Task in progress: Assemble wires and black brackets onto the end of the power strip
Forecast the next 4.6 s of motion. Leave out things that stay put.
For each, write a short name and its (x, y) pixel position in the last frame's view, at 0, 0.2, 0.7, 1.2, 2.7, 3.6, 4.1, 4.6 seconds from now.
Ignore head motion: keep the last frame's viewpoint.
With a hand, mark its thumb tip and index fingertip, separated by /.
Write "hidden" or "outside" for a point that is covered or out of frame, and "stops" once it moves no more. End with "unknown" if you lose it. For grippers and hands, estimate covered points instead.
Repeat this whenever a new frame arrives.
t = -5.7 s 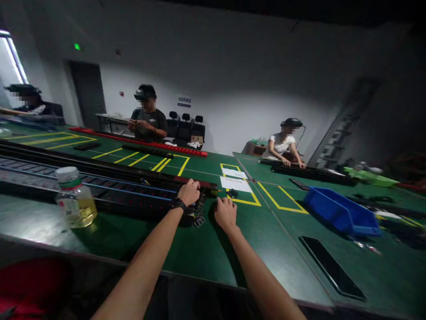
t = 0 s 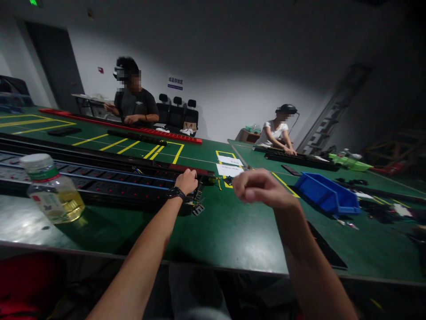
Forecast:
black connector with yellow-green wires: (228, 180) (228, 180) (229, 178) (222, 179) (218, 180) stops
right hand: (242, 193)/(239, 191) (231, 174)/(230, 170) (230, 180)/(230, 181) (226, 179)/(225, 178) (222, 181)/(221, 180) (225, 177)/(225, 176) (231, 189)/(231, 187) (228, 190)/(228, 187)

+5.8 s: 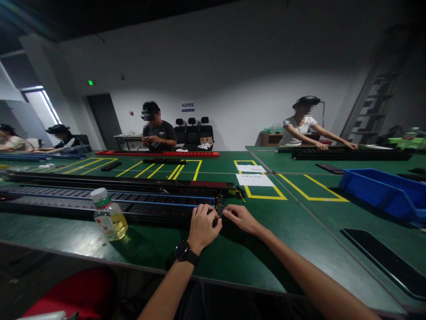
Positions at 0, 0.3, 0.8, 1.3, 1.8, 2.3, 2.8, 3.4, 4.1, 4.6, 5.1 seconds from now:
flat black plastic bracket: hidden hidden (249, 209) (251, 216) (250, 215) (241, 216) (231, 217) (255, 217) stops
right hand: (223, 211)/(224, 217) (223, 211)/(228, 219) (244, 202)/(253, 210) (247, 207)/(252, 212) (245, 202)/(248, 205) (225, 217)/(223, 217) (226, 220)/(219, 218) (224, 215)/(221, 215) (223, 215)/(222, 217) (224, 216)/(221, 216) (223, 220)/(218, 217)

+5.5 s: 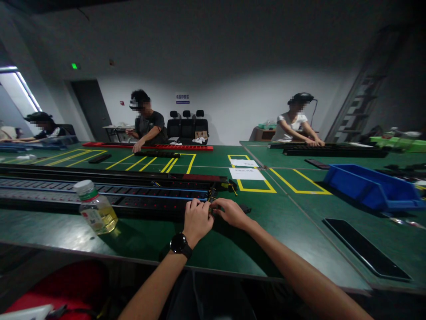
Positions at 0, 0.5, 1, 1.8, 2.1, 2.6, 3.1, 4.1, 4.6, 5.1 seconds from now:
flat black plastic bracket: (246, 210) (246, 210) (246, 210) (246, 210) (246, 210) (246, 210) (246, 210) (246, 210) (242, 204) (239, 199)
right hand: (215, 212)/(210, 209) (214, 212)/(212, 210) (215, 211)/(213, 211) (215, 210)/(212, 211) (212, 206)/(212, 205) (234, 193)/(230, 188) (240, 197)/(237, 197) (217, 208)/(213, 210) (217, 197)/(216, 198) (241, 197)/(237, 190)

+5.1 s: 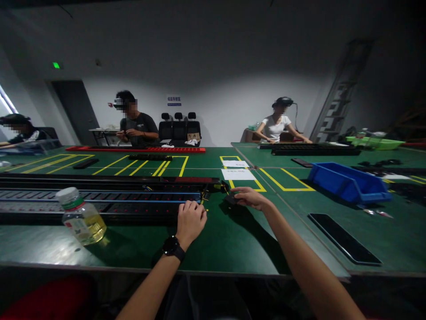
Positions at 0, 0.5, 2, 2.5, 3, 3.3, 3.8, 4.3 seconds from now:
flat black plastic bracket: (231, 200) (233, 205) (240, 209) stops
right hand: (234, 198)/(230, 192) (237, 205)/(235, 200) (232, 185)/(229, 183) (251, 187)/(248, 188) (228, 184)/(227, 185) (226, 186)/(224, 190) (231, 191)/(230, 193) (225, 192)/(225, 195)

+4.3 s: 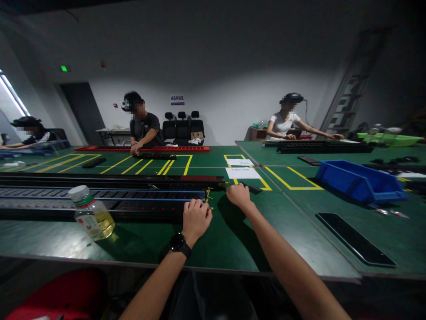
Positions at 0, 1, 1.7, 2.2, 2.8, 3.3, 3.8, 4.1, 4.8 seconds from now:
right hand: (230, 190)/(230, 193) (202, 193)/(201, 195) (204, 186)/(203, 187) (239, 179)/(237, 180) (230, 194)/(228, 193) (222, 203)/(216, 196) (220, 204)/(216, 205) (214, 208)/(212, 208) (214, 208)/(212, 209)

